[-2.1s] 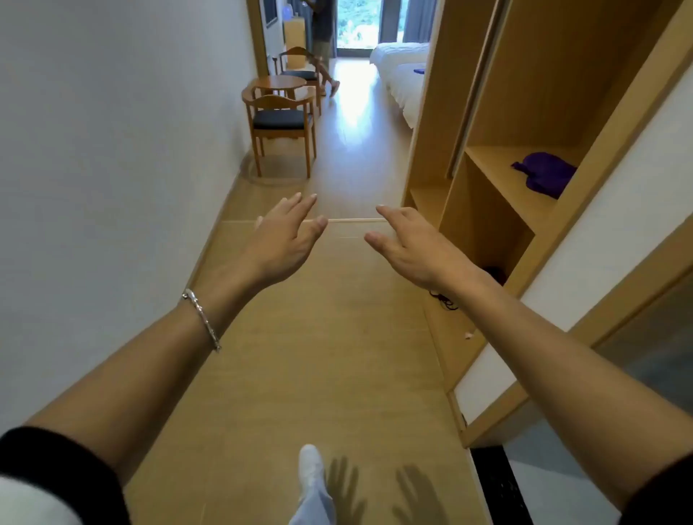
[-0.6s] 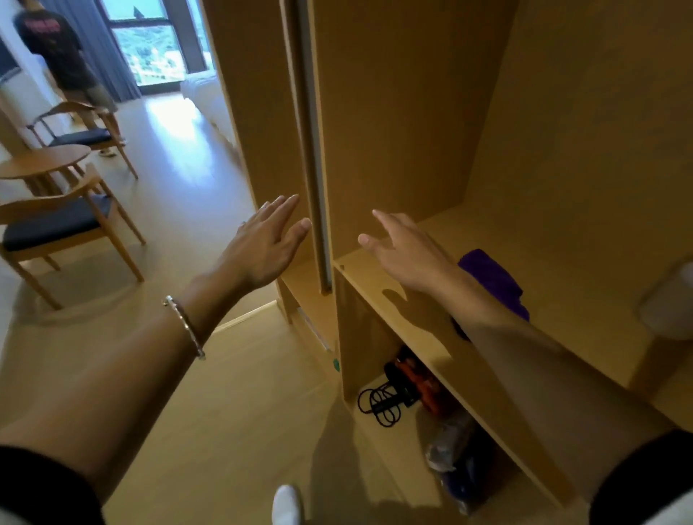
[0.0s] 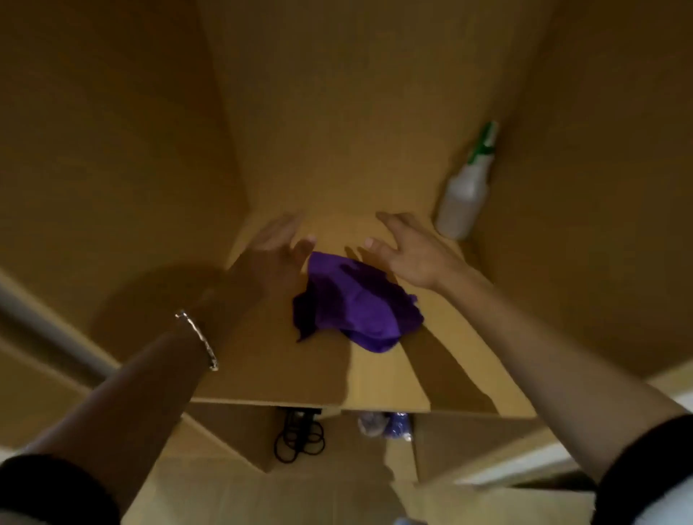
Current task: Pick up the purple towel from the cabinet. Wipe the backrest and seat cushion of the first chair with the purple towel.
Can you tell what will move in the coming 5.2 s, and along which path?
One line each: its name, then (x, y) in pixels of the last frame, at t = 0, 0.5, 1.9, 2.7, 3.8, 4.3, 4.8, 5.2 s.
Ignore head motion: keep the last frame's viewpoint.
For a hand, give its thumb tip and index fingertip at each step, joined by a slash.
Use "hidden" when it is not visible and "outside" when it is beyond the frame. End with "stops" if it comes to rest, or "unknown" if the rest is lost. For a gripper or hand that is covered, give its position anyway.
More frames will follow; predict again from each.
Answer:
purple towel: (355, 303) (355, 303) (288, 348) hidden hidden outside outside outside
left hand: (317, 231)/(302, 210) (324, 253)/(311, 233) (190, 394)/(143, 318) unknown
right hand: (367, 234)/(378, 208) (348, 299)/(365, 246) (271, 359)/(290, 314) unknown

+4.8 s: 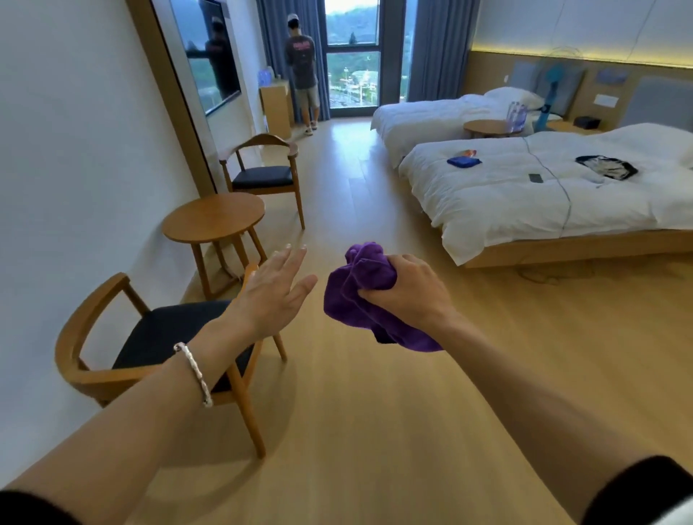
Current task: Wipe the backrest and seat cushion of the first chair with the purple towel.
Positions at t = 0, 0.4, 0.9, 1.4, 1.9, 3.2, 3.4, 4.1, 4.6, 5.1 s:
purple towel: (365, 294) (337, 215) (293, 169) (207, 177) (146, 208) (243, 251) (250, 267) (251, 275) stops
left hand: (313, 271)/(305, 241) (293, 202)/(281, 186) (261, 154)/(253, 146) (173, 174)/(156, 170) (127, 212)/(99, 222) (251, 255)/(256, 269) (261, 263)/(267, 275) (253, 269)/(260, 287) (249, 279)/(254, 299) (255, 273)/(258, 290)
right hand: (358, 289)/(374, 275) (333, 209)/(342, 198) (287, 164)/(295, 157) (203, 175)/(208, 172) (142, 207)/(141, 206) (247, 247)/(239, 256) (258, 261)/(248, 275) (261, 267)/(251, 285) stops

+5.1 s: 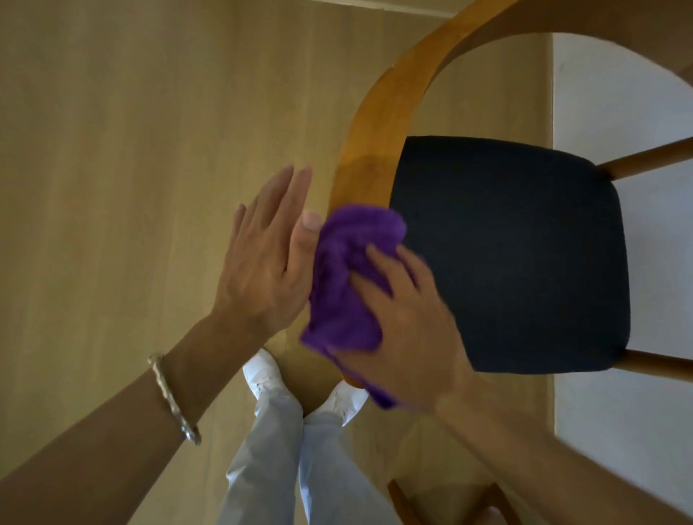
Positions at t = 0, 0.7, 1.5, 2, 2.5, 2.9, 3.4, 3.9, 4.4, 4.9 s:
purple towel: (351, 290) (344, 325) (346, 276) (390, 93) (475, 16) outside outside outside outside outside
left hand: (308, 209)/(302, 163) (268, 265)/(265, 216) (285, 177)/(278, 130) (300, 101)/(289, 75) (386, 28)/outside (455, 22)/(413, 0) outside outside outside outside
right hand: (317, 325)/(341, 258) (311, 379)/(339, 304) (302, 308)/(332, 255) (348, 94)/(380, 59) (432, 12)/outside outside outside (483, 2)/outside outside outside

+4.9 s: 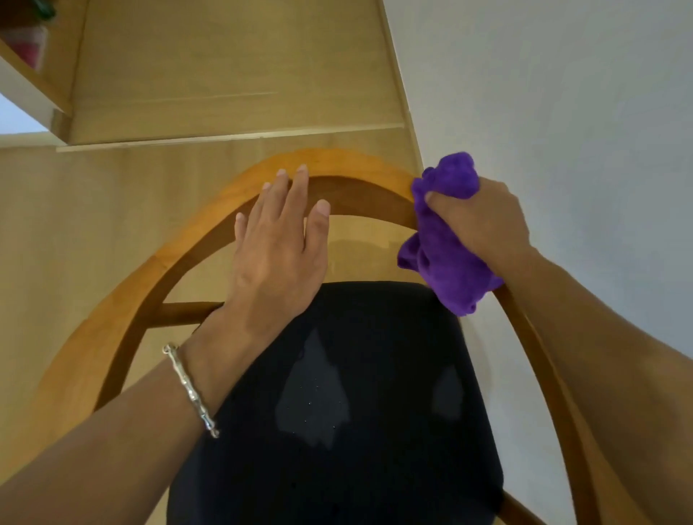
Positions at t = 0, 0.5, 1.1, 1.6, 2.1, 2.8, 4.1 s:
purple towel: (447, 236) (402, 204) (415, 192) (493, 270) (580, 408) (602, 456) (593, 442)
left hand: (322, 204)/(303, 165) (367, 193)/(344, 156) (402, 203)/(378, 162) (481, 267)/(457, 217) (519, 412)/(509, 342) (563, 494)/(543, 413) (476, 462)/(468, 384)
right hand: (428, 178)/(443, 198) (386, 177)/(407, 178) (384, 181)/(403, 164) (472, 294)/(484, 247) (544, 406)/(582, 362) (574, 453)/(609, 416) (536, 437)/(576, 395)

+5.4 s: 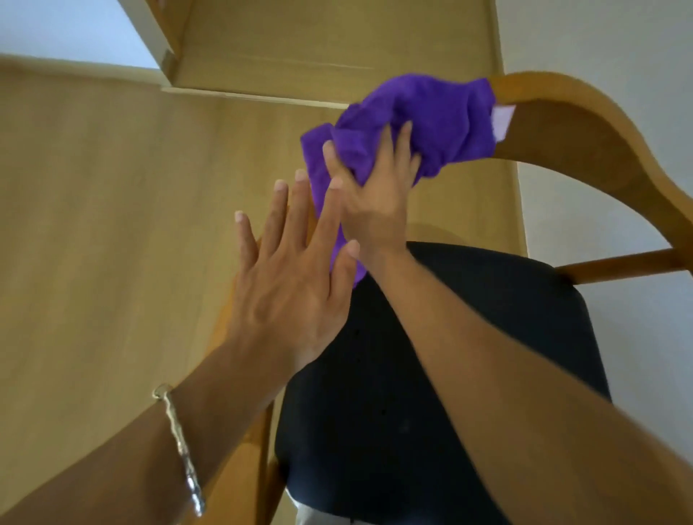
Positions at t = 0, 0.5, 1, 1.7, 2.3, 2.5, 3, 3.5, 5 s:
purple towel: (392, 135) (293, 270) (239, 520) (256, 507) (268, 409) (300, 310) (396, 163) (639, 150) outside
left hand: (347, 235)/(330, 172) (244, 377)/(216, 303) outside outside/(182, 459) (233, 454)/(222, 367) (276, 314)/(257, 248) (395, 175)/(370, 131) (619, 174)/(613, 118) outside
right hand: (328, 144)/(373, 118) (230, 291)/(268, 245) outside/(213, 502) outside/(220, 462) (211, 440)/(240, 374) (253, 315)/(273, 267) (403, 155)/(392, 155) (623, 139)/(628, 142) outside

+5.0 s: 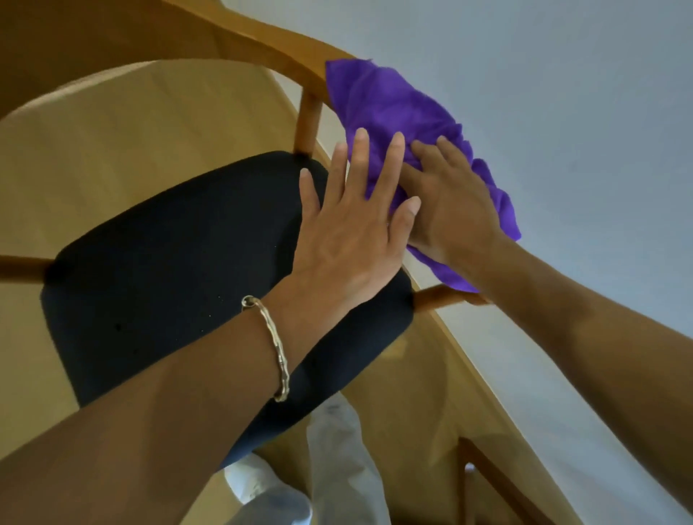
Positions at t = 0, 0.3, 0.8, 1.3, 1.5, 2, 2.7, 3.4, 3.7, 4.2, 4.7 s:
purple towel: (417, 152) (452, 210) (259, 219) (245, 239) (246, 239) (224, 214) (195, 251) (246, 194) (134, 260) (314, 200) (141, 237)
left hand: (412, 196)/(394, 131) (390, 271)/(374, 195) (181, 294)/(148, 246) (109, 312)/(73, 285) (110, 310)/(75, 287) (114, 265)/(77, 239) (89, 247)/(54, 219) (78, 246)/(47, 216) (31, 260)/outside (136, 232)/(109, 202) (61, 299)/(28, 276)
right hand: (379, 210)/(389, 169) (417, 280)/(429, 242) (221, 254)/(233, 208) (219, 298)/(217, 225) (219, 307)/(217, 237) (196, 250)/(203, 196) (148, 311)/(125, 256) (200, 207)/(212, 173) (67, 313)/(60, 268) (296, 187)/(304, 172) (104, 265)/(95, 230)

